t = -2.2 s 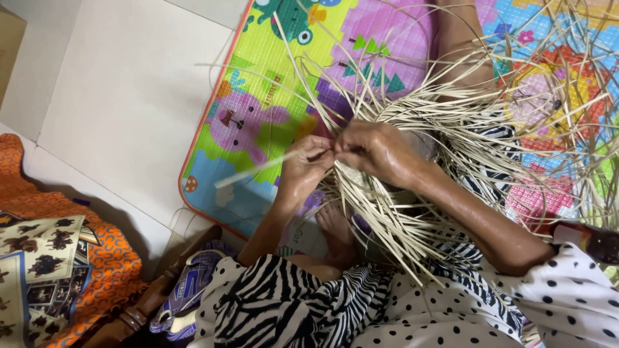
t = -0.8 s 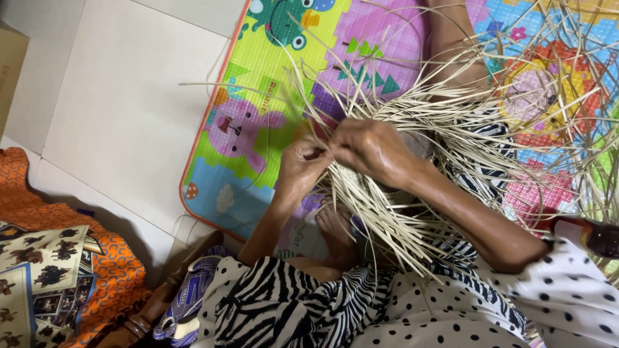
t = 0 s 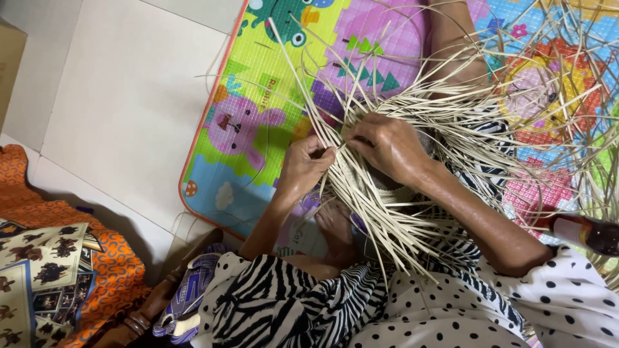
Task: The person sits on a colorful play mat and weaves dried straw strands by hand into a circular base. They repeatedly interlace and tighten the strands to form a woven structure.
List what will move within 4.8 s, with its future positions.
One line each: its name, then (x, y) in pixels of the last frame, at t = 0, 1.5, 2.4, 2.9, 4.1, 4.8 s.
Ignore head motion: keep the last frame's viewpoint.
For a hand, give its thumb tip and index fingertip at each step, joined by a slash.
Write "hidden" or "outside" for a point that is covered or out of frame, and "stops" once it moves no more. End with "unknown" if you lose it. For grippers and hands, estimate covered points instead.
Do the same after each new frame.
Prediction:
round woven straw piece with loose strands: (387, 166) (394, 164) (383, 164) (378, 159) (372, 159) (380, 161)
left hand: (328, 154)/(328, 153) (335, 151)/(334, 152) (334, 150)/(335, 158) (333, 152)/(331, 166) (340, 144)/(337, 131) (338, 142)/(340, 142)
right hand: (349, 144)/(350, 141) (362, 166)/(365, 167) (347, 157)/(334, 143) (331, 148)/(335, 145) (329, 139)/(349, 137) (346, 154)/(347, 146)

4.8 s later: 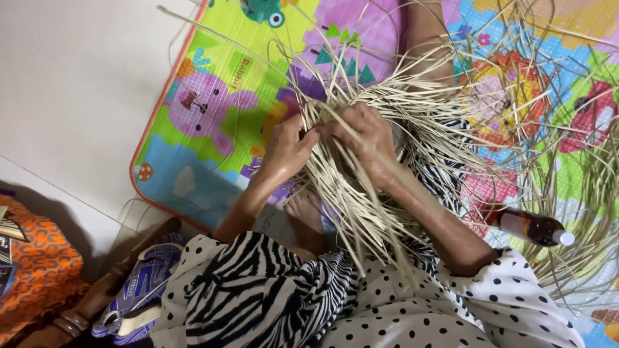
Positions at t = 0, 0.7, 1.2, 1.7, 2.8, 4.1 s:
right hand: (327, 139)/(328, 131) (324, 140)/(328, 135) (336, 130)/(336, 125) (338, 110)/(350, 103) (333, 126)/(334, 118) (337, 110)/(334, 107)

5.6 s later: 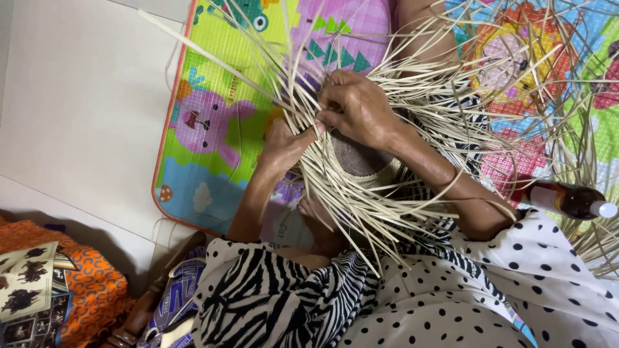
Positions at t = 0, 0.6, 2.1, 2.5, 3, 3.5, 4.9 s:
left hand: (323, 123)/(322, 113) (331, 119)/(327, 112) (325, 123)/(319, 118) (326, 117)/(314, 133) (323, 120)/(302, 137) (336, 128)/(328, 122) (324, 129)/(310, 141)
right hand: (323, 121)/(330, 113) (336, 157)/(342, 132) (322, 113)/(327, 103) (310, 107)/(317, 103) (355, 91)/(339, 121) (331, 138)/(324, 136) (344, 128)/(345, 131)

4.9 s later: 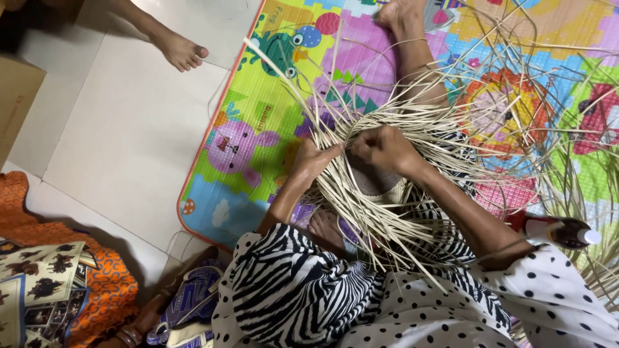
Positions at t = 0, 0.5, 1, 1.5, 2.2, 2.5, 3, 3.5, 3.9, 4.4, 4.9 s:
left hand: (336, 151)/(324, 161) (335, 156)/(326, 157) (334, 153)/(324, 165) (343, 151)/(322, 165) (341, 149)/(325, 161) (336, 152)/(333, 152) (336, 150)/(331, 156) (340, 149)/(332, 157) (332, 142)/(328, 155) (308, 167)/(312, 156) (315, 160)/(314, 163)
right hand: (353, 148)/(353, 152) (345, 149)/(349, 165) (346, 146)/(346, 147) (371, 70)/(349, 89) (339, 154)/(339, 146) (344, 167)/(342, 161) (337, 163)/(331, 144) (343, 162)/(349, 164) (284, 199)/(280, 195) (263, 228)/(245, 196) (272, 216)/(254, 199)

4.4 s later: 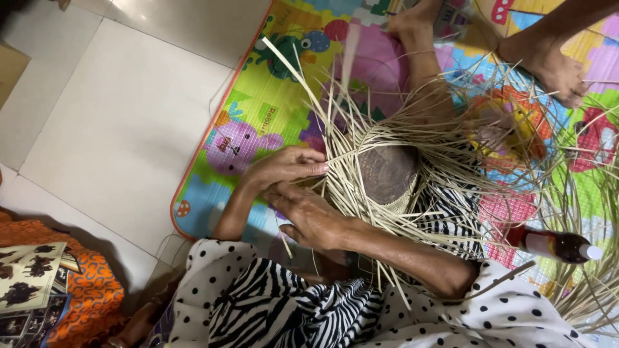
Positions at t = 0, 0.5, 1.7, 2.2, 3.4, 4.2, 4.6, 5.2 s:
left hand: (325, 168)/(325, 157) (327, 162)/(325, 165) (340, 155)/(325, 168) (343, 155)/(323, 167) (343, 146)/(331, 164) (350, 146)/(335, 165) stops
right hand: (276, 230)/(259, 196) (293, 217)/(275, 199) (352, 147)/(354, 144) (342, 157)/(347, 151) (352, 162)/(352, 158) (341, 142)/(350, 141) (353, 150)/(359, 141) (361, 158)/(358, 154)

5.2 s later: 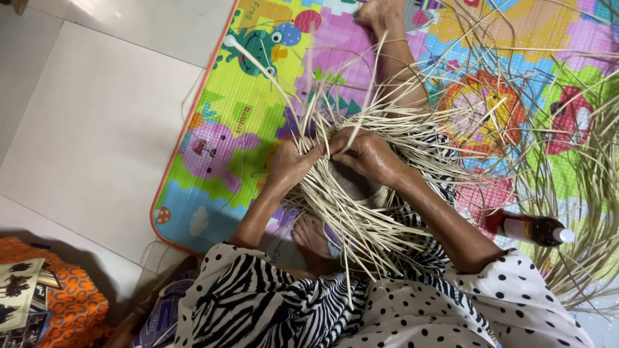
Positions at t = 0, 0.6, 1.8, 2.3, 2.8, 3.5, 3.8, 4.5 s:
left hand: (321, 146)/(296, 165) (318, 156)/(314, 158) (325, 146)/(311, 135) (323, 142)/(319, 146) (322, 148)/(311, 153) stops
right hand: (329, 158)/(325, 154) (331, 129)/(329, 127) (331, 115)/(328, 123) (326, 209)/(321, 223) (350, 151)/(344, 144) (347, 152)/(345, 146) (349, 148)/(349, 141) (333, 154)/(333, 162)

